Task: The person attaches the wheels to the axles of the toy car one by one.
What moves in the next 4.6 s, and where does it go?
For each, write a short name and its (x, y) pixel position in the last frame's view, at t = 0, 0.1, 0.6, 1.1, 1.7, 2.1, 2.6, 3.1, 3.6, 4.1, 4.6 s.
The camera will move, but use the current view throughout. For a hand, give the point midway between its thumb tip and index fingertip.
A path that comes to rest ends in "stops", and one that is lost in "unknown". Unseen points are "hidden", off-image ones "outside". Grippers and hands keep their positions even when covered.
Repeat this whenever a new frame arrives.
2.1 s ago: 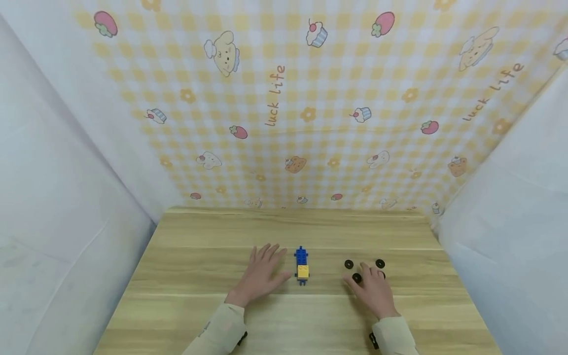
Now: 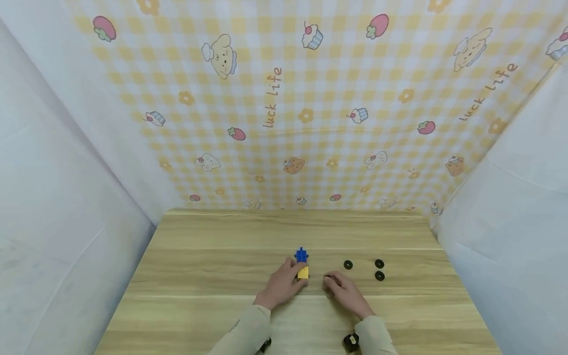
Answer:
blue and yellow toy car: (302, 266) (302, 264) (295, 252) (298, 258) (298, 255) (303, 254) stops
black toy wheel: (327, 280) (324, 279) (307, 262) (309, 266) (303, 267) (308, 264) (308, 264) (308, 265) (308, 266) (308, 265) (305, 270)
left hand: (305, 274) (304, 272) (289, 260) (296, 264) (295, 256) (303, 256) stops
right hand: (322, 281) (318, 278) (304, 266) (305, 268) (300, 268) (305, 265) (303, 266) (303, 268) (304, 268) (303, 267) (331, 266)

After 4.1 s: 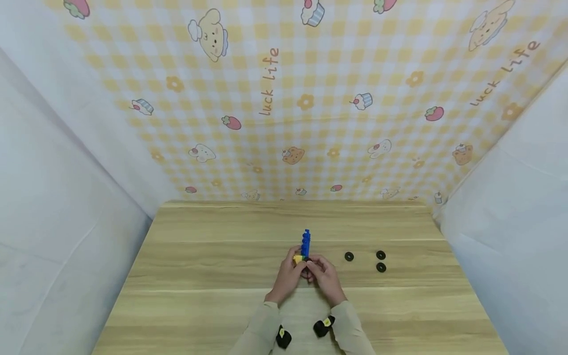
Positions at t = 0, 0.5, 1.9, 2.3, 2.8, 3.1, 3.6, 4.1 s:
black toy wheel: (349, 256) (349, 256) (325, 251) (321, 245) stops
left hand: (303, 254) (302, 254) (303, 254) (306, 251) (304, 245) (303, 239) (307, 240) (312, 243)
right hand: (303, 262) (332, 260) (322, 251) (318, 246) stops

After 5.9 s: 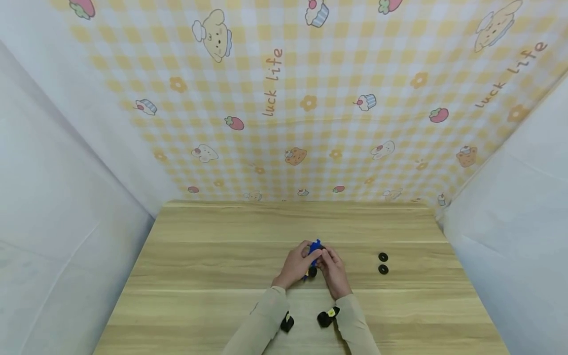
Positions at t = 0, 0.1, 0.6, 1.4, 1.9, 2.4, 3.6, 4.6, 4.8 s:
blue and yellow toy car: (313, 258) (313, 259) (313, 258) (312, 252) (308, 247) stops
black toy wheel: (312, 272) (312, 272) (312, 272) (310, 264) (309, 260) hidden hidden (303, 252) (301, 250)
black toy wheel: (323, 250) (323, 251) (322, 250) (325, 249) (318, 239) (314, 235) (310, 233) (304, 230) (302, 230)
left hand: (317, 250) (317, 250) (314, 249) (309, 253) stops
right hand: (318, 250) (317, 250) (317, 251) (325, 250) (313, 253) (306, 256) (313, 253) stops

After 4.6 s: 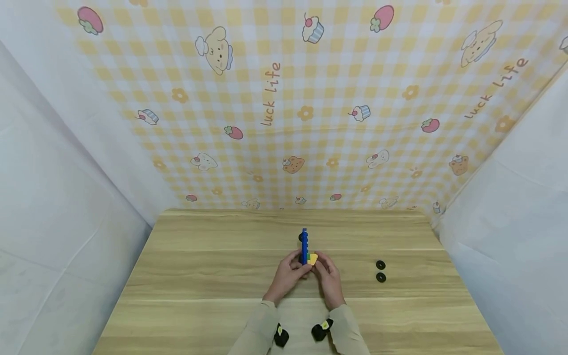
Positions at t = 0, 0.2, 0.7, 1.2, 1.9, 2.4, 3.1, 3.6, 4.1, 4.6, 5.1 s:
black toy wheel: (381, 277) (381, 277) (381, 277) (381, 277) (379, 280) (357, 270) (313, 260) (309, 263) (308, 263) (307, 264) hidden
right hand: (313, 257) (313, 258) (353, 270) (380, 278) (377, 283) (354, 273) (309, 260) (306, 266) (304, 267) (303, 267) (308, 262)

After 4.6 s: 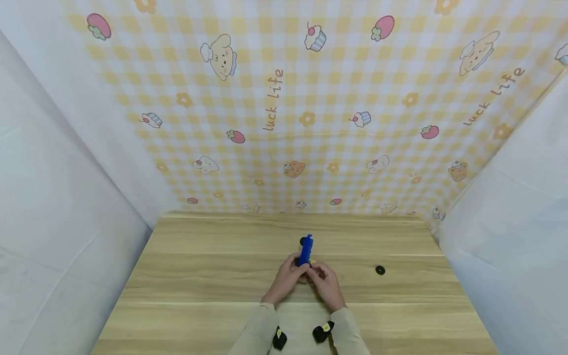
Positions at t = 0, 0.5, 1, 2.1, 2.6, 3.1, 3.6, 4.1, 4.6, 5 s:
blue and yellow toy car: (305, 255) (306, 256) (309, 258) (308, 261) (306, 260) (298, 264) (301, 269) (299, 271) (303, 273) (305, 274)
black toy wheel: (303, 241) (303, 243) (308, 245) (310, 248) (307, 247) (300, 249) (302, 254) (304, 259) hidden hidden
black toy wheel: (307, 267) hidden hidden hidden (300, 271) (294, 272) (297, 280) (294, 281) (299, 284) (301, 285)
black toy wheel: (380, 269) (380, 269) (380, 269) (380, 269) (380, 269) (380, 272) (378, 271) (374, 274) (337, 267) (314, 263)
right hand: (303, 271) (308, 266) (303, 268) (303, 270) (320, 274) (378, 273) (379, 275) (372, 275) (334, 272) (312, 265)

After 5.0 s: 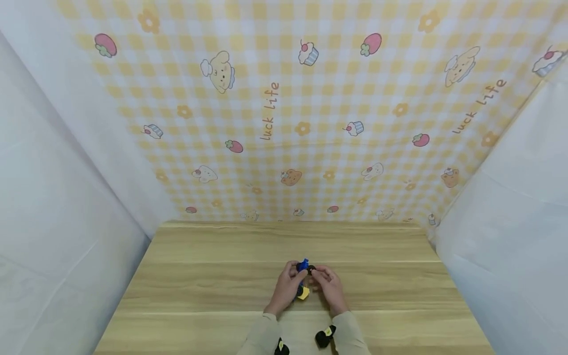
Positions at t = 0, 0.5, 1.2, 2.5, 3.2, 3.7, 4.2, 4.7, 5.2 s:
black toy wheel: (311, 269) (306, 270) (302, 269) (299, 271) (292, 267) (287, 261) (292, 259) stops
left hand: (301, 268) (298, 265) (304, 269) (301, 272) (290, 268) (283, 262) (288, 265) (293, 273) (293, 273)
right hand: (310, 271) (302, 272) (305, 274) (303, 272) (304, 273) (297, 278) (299, 274) stops

